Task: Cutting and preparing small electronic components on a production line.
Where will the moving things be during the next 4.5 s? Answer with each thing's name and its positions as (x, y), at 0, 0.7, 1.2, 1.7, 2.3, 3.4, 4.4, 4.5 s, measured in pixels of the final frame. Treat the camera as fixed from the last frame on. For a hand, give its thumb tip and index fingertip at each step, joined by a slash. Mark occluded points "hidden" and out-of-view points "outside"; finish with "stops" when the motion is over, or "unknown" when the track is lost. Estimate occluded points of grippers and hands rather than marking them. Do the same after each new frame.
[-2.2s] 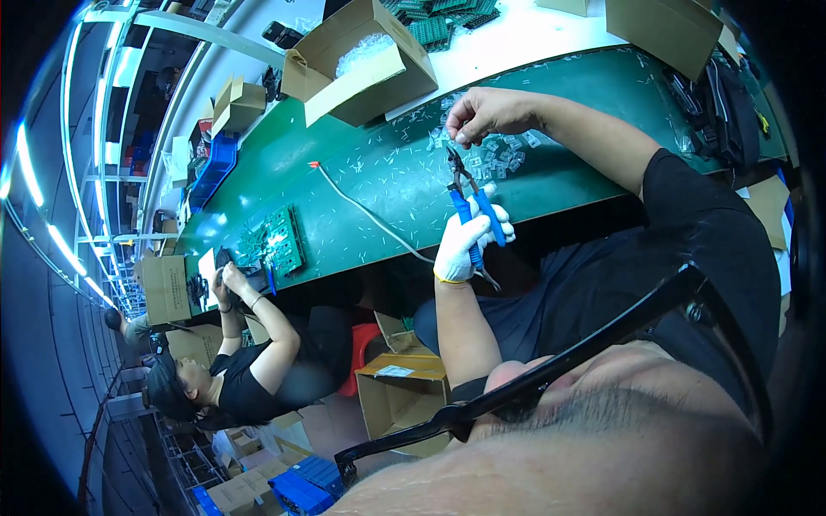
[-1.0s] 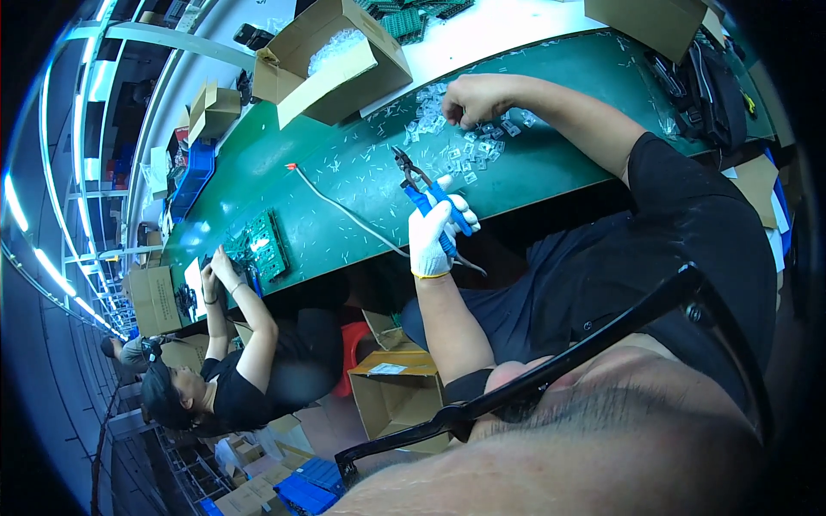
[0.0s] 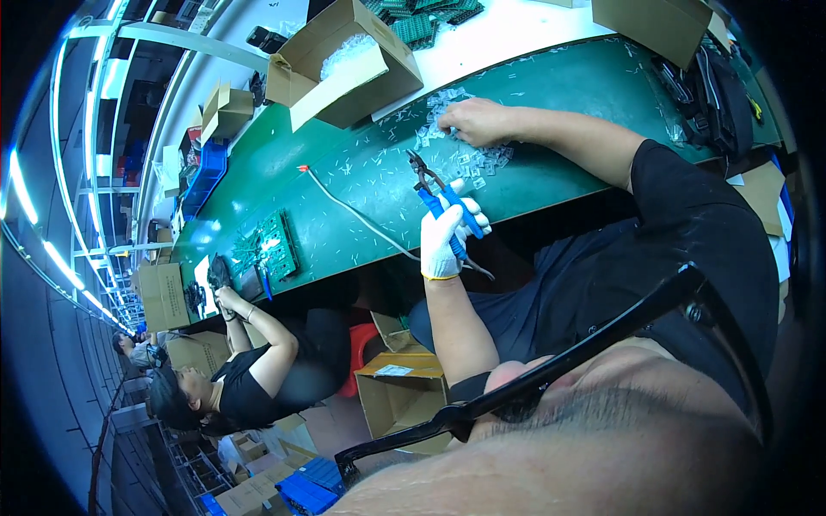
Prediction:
blue-handled cutting pliers: (438, 195) (449, 193) (454, 194) (457, 198) (443, 195) (459, 198) stops
small clear plastic component: (445, 130) (432, 130) (433, 142) (436, 139) hidden hidden hidden hidden
left hand: (456, 206)/(458, 183) (464, 212)/(472, 187) (467, 212)/(476, 187) (475, 214)/(477, 196) (459, 210)/(466, 188) (474, 212)/(478, 193) stops
right hand: (460, 137)/(447, 130) (431, 128)/(429, 137) (436, 141)/(438, 140) (443, 141)/(446, 138) (459, 129)/(454, 120) (444, 148)/(449, 147) (443, 147)/(443, 146) (443, 145)/(442, 144)

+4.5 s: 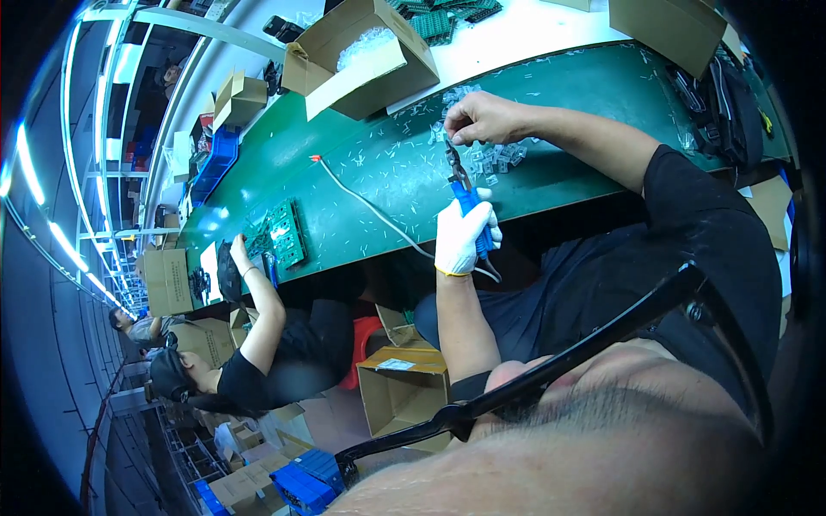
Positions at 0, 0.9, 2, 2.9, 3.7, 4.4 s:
blue-handled cutting pliers: (466, 192) (447, 192) (462, 190) (463, 192) (466, 195) (448, 194)
small clear plastic component: hidden hidden (444, 130) (442, 145) (441, 149) (454, 150)
left hand: (486, 206)/(488, 193) (460, 200)/(468, 183) (473, 206)/(485, 187) (471, 205)/(485, 188) (484, 211)/(483, 186) (465, 202)/(470, 182)
right hand: (457, 142)/(456, 141) (468, 139)/(460, 133) (448, 131)/(443, 127) (444, 146)/(447, 144) (442, 147)/(444, 144) (454, 152)/(456, 148)

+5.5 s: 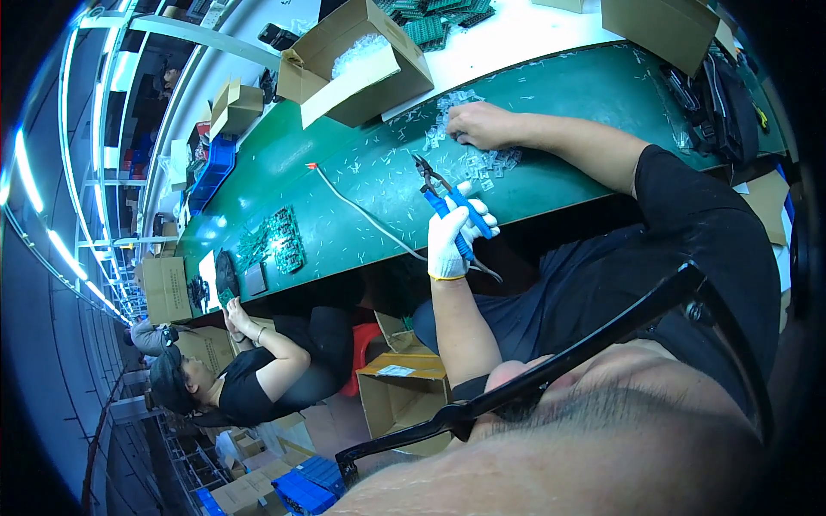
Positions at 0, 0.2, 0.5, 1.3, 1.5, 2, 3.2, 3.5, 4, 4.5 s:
blue-handled cutting pliers: (444, 196) (447, 196) (462, 196) (460, 195) (445, 197) (446, 195) (460, 198) (462, 198) (464, 197) (452, 194)
left hand: (460, 208)/(466, 186) (463, 209)/(469, 186) (475, 212)/(484, 190) (479, 210)/(481, 194) (461, 206)/(468, 189) (463, 206)/(469, 187) (472, 213)/(481, 189) (476, 214)/(483, 188) (479, 215)/(484, 193) (470, 207)/(475, 190)
right hand: (462, 141)/(451, 134) (457, 132)/(452, 126) (445, 139)/(440, 138) (449, 144)/(450, 137) (464, 149)/(458, 141) (473, 109)/(459, 104) (445, 129)/(446, 133) (446, 142)/(448, 144) (448, 145)/(451, 146) (454, 138)/(454, 139)

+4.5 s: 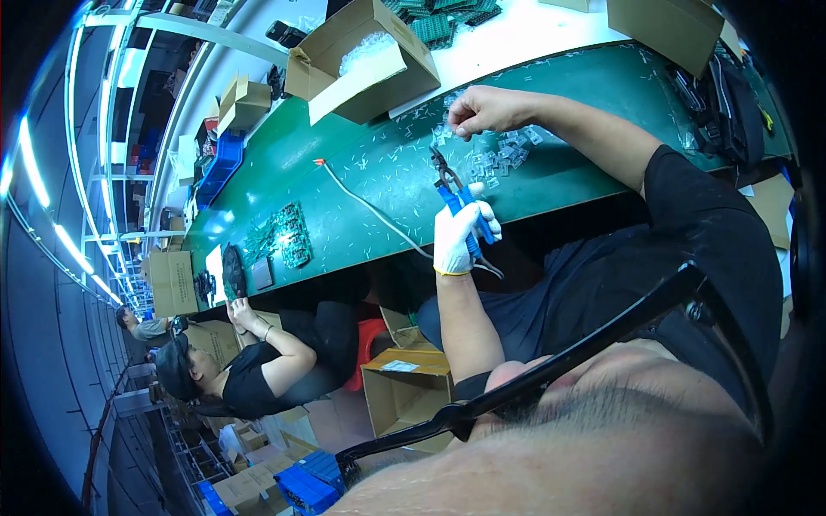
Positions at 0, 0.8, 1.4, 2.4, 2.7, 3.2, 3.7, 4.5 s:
right hand: (459, 137)/(459, 137) (475, 118)/(469, 111) (448, 127)/(443, 127) (450, 145)/(453, 145) (449, 145)/(452, 145) (484, 124)/(477, 116) (485, 101)/(472, 94) (462, 148)/(438, 136)

